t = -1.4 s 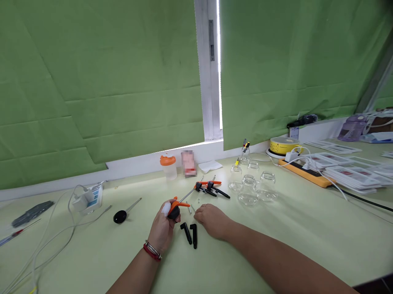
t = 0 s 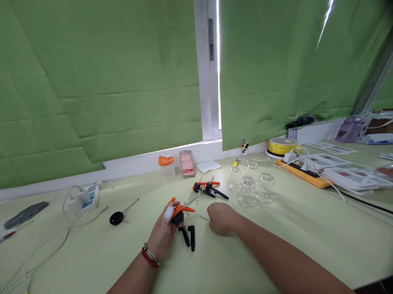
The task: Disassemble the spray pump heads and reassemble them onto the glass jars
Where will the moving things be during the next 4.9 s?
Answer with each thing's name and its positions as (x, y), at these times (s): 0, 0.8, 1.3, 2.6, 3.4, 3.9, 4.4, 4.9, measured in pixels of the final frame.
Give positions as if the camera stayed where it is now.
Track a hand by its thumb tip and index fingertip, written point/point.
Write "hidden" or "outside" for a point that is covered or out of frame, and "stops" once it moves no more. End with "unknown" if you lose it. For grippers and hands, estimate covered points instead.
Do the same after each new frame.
black pump head with orange lever and metal tube: (177, 216) (177, 215) (191, 225) (189, 228) (189, 219) (175, 212) (168, 210) (174, 212)
black L-shaped nozzle: (192, 237) (192, 237) (192, 237) (192, 237) (192, 237) (192, 237) (200, 223) (194, 217)
thin metal pin: (204, 218) (208, 205) (196, 205) hidden hidden hidden hidden hidden
left hand: (171, 205)/(180, 204) (172, 203)/(181, 202) (185, 210)/(195, 213) (184, 213)/(194, 221) (184, 213)/(191, 204) (182, 210)/(181, 208) (175, 208)/(173, 205) (182, 213)/(179, 209)
right hand: (216, 225)/(215, 224) (215, 203)/(212, 203) (201, 200)/(198, 195) (191, 217)/(185, 220) (195, 219)/(183, 220) (197, 212)/(191, 210) (206, 225)/(203, 221) (199, 219)/(191, 219)

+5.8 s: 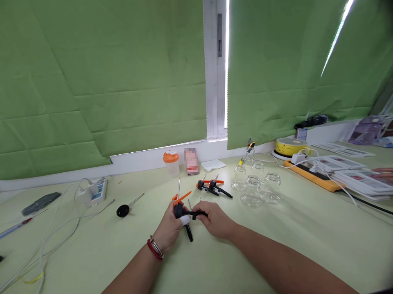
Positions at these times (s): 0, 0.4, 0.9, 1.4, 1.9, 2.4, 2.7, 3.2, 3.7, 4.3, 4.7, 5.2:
black pump head with orange lever and metal tube: (178, 211) (178, 211) (182, 201) (185, 200) (180, 203) (186, 223) (189, 228) (191, 235) (191, 235) (192, 239) stops
black L-shaped nozzle: (199, 213) (197, 217) (192, 220) (197, 226) (191, 222) (183, 220) (186, 223) (188, 226) (188, 228) (188, 232) stops
tiny metal screw: hidden hidden hidden hidden hidden (201, 200) (201, 200) (205, 207) (196, 214) (192, 228) stops
left hand: (191, 217)/(185, 206) (189, 215)/(176, 196) (197, 230)/(180, 191) (201, 236)/(185, 192) (196, 227)/(181, 194) (182, 214)/(189, 209) (185, 214)/(192, 214) (189, 220)/(196, 222) (189, 220)/(196, 222) (190, 224)/(196, 225) stops
right hand: (201, 216)/(193, 216) (198, 221)/(188, 219) (192, 220)/(191, 214) (192, 218)/(191, 213) (194, 211)/(192, 204) (207, 202)/(201, 198) (206, 204)/(205, 209) (208, 208)/(206, 210) (198, 216)/(195, 215) (195, 233)/(193, 230) (193, 237)/(193, 228) (194, 238)/(192, 228)

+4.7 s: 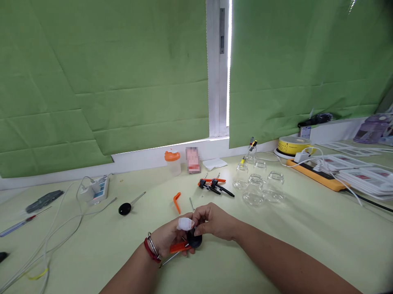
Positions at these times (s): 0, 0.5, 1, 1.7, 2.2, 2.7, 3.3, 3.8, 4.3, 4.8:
black pump head with orange lever and metal tube: (194, 239) (194, 239) (194, 239) (194, 239) (193, 238) (194, 238) (194, 237) (194, 237) (194, 237) (190, 217)
black L-shaped nozzle: (190, 233) (191, 232) (190, 233) (190, 232) (190, 232) (190, 232) (190, 231) (189, 231) (189, 229) (171, 211)
left hand: (193, 226)/(199, 225) (192, 225)/(200, 225) (193, 225)/(200, 225) (192, 224)/(198, 226) (192, 223)/(198, 226) (192, 222)/(198, 227) (191, 221)/(197, 227) (191, 222)/(196, 226) (190, 218)/(197, 225) (163, 203)/(193, 204)
right hand: (195, 237)/(195, 227) (196, 237)/(194, 227) (195, 237)/(194, 227) (196, 240)/(195, 227) (195, 241)/(198, 227) (194, 240)/(198, 227) (194, 242)/(197, 227) (195, 242)/(197, 227) (193, 240)/(196, 225) (196, 220)/(199, 222)

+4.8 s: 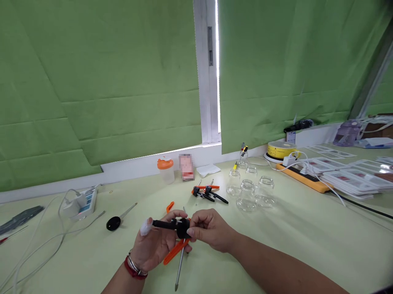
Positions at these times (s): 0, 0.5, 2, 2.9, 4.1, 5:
black pump head with orange lever and metal tube: (183, 229) (174, 208) (186, 194) stops
black L-shaped nozzle: (162, 224) (187, 237) (196, 196) (200, 198) stops
orange trigger lever: (169, 207) hidden (171, 210) (172, 212) hidden (193, 215)
left hand: (154, 215)/(185, 214) (198, 252)/(180, 211) (179, 223)/(178, 213) (180, 221)/(177, 207) unknown
right hand: (189, 232)/(192, 233) (182, 242)/(180, 245) (200, 197)/(201, 199) (192, 210)/(187, 207) (192, 226)/(188, 210) (204, 236)/(195, 217)

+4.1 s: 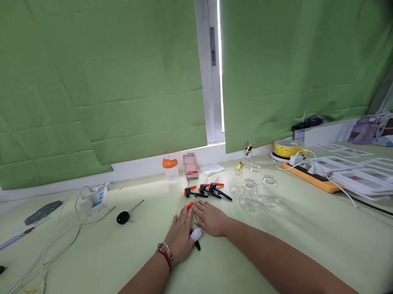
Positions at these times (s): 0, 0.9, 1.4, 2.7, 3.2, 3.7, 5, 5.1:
black pump head with metal tube: (123, 217) (123, 217) hidden (163, 212) (178, 215) (187, 218) (179, 214) (177, 214)
orange trigger lever: hidden (196, 212) (196, 212) (198, 197) (206, 203) (199, 211) (185, 206) (183, 205)
right hand: (195, 222)/(191, 207) (206, 232)/(198, 214) (206, 232)/(199, 214) (198, 201)/(202, 203) (207, 205)/(208, 204) (203, 215)/(202, 212) (204, 218)/(200, 219) (204, 222)/(200, 226)

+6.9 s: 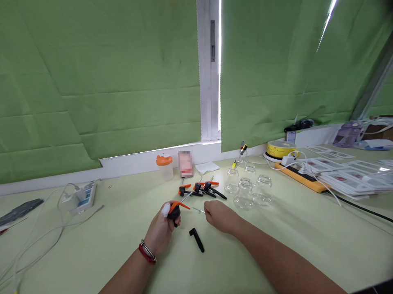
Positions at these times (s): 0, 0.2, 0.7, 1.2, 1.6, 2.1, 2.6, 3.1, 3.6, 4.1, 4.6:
black pump head with metal tube: (174, 212) (176, 214) (188, 223) (192, 228) (190, 230) (187, 225) (184, 225) (169, 209) (174, 210) (174, 213) (175, 214)
black L-shaped nozzle: (198, 239) (198, 239) (198, 239) (198, 239) (198, 239) (198, 239) (198, 239) (197, 240) (193, 222) stops
orange trigger lever: (177, 203) (180, 205) (194, 213) (197, 218) (190, 225) (185, 223) (181, 222) (171, 203) (178, 205) stops
thin metal pin: (198, 210) (199, 201) (194, 209) (194, 212) hidden hidden hidden hidden hidden hidden hidden
left hand: (171, 203)/(178, 205) (173, 204)/(180, 205) (185, 210)/(193, 210) (191, 216)/(199, 213) (190, 214)/(198, 221) (185, 213)/(194, 209) (197, 230)/(200, 216) (176, 207)/(175, 207) (182, 214)/(181, 210) (184, 222)/(181, 208) (186, 222)/(181, 210)
right hand: (210, 213)/(208, 217) (210, 202)/(206, 204) (198, 202)/(198, 203) (198, 206)/(197, 206) (192, 219)/(188, 221) (192, 230)/(181, 223) (194, 228)/(180, 229) (197, 239)/(201, 233) (195, 224)/(195, 226) stops

